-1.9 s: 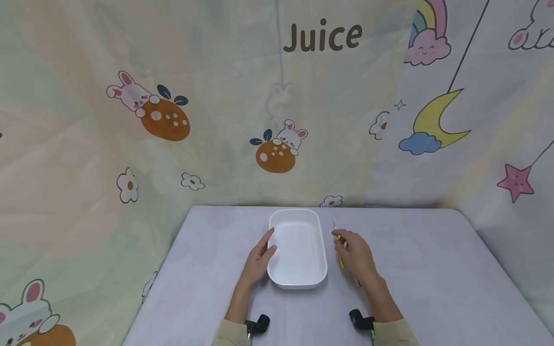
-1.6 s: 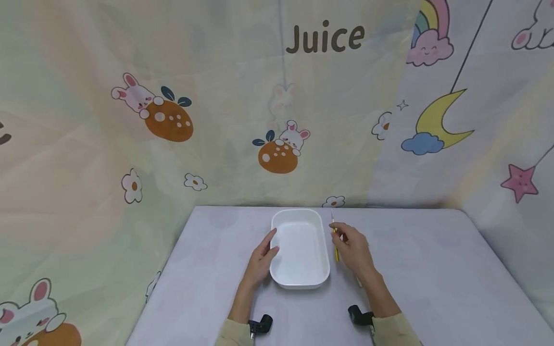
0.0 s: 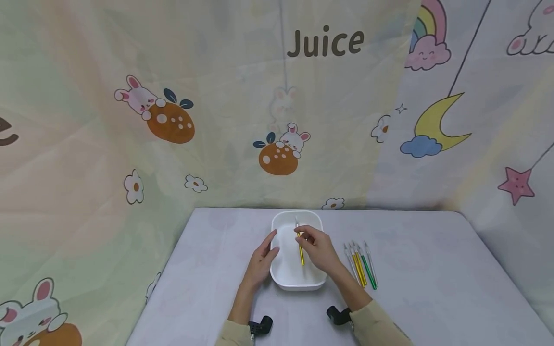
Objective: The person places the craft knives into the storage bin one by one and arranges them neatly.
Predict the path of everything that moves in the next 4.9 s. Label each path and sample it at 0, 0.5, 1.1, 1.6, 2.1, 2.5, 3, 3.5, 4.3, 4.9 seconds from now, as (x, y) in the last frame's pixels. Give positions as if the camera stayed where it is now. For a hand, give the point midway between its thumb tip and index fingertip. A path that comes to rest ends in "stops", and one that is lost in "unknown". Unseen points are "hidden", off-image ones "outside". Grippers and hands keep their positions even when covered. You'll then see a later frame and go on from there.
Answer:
gold craft knife: (300, 245) (297, 245) (292, 246) (292, 249) (291, 252) (290, 254) (290, 258) (289, 261) stops
right hand: (297, 236) (295, 237) (290, 239) (290, 242) (289, 247) (288, 251) (287, 255) stops

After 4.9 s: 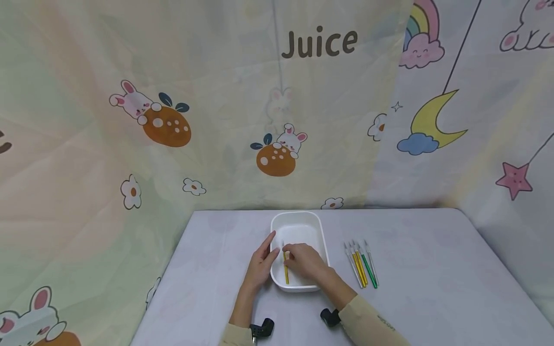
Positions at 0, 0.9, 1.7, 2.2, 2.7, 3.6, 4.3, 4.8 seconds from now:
right hand: (285, 259) (294, 245) (318, 235) (326, 229) (337, 229) (342, 234) (346, 246) (347, 254)

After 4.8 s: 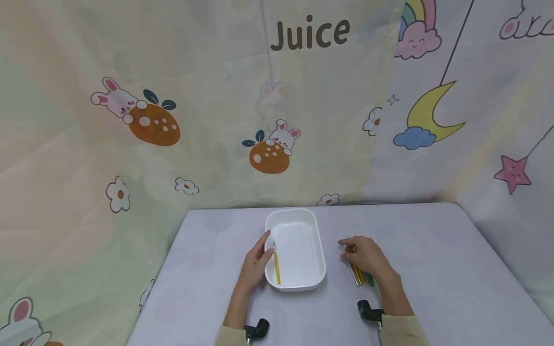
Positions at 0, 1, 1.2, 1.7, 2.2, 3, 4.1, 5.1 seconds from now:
silver craft knife: (351, 266) (341, 268) (340, 267) (341, 264) (337, 244) (318, 233) (291, 242) (283, 251)
right hand: (342, 252) (337, 266) (336, 265) (337, 260) (337, 237) (319, 228) (291, 237) (281, 246)

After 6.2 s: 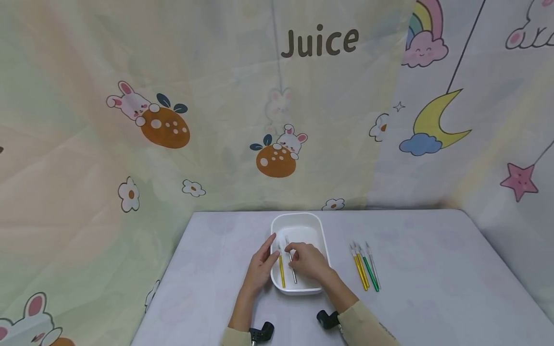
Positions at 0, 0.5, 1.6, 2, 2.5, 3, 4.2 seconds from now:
right hand: (289, 260) (288, 261) (285, 262) (284, 261) (289, 250) (308, 239) (331, 234)

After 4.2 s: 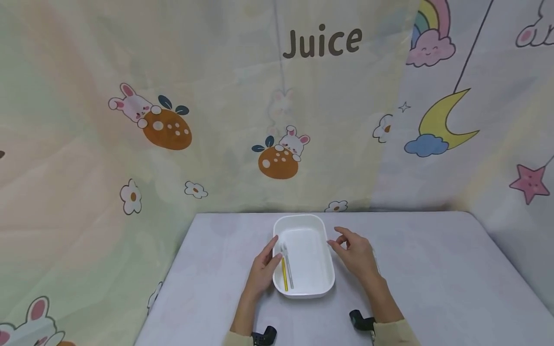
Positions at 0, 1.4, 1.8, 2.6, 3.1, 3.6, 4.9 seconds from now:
gold craft knife: (364, 272) (364, 272) (364, 272) (364, 272) (357, 274) (354, 269) (351, 269)
right hand: (335, 237) (346, 246) (353, 250) (356, 255) (354, 266) (351, 261) (346, 262)

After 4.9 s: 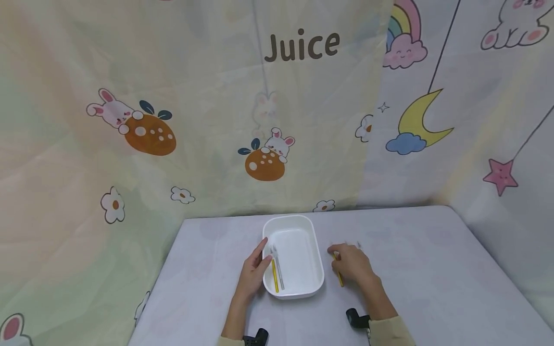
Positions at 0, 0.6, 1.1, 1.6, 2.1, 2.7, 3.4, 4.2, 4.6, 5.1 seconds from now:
gold craft knife: (338, 266) (337, 261) (336, 258) (335, 253) (330, 248) (323, 243) (308, 247) (295, 249) (287, 249) (282, 253)
right hand: (334, 259) (334, 254) (334, 250) (332, 244) (328, 239) (320, 236) (305, 239) (290, 242) (284, 242) (279, 246)

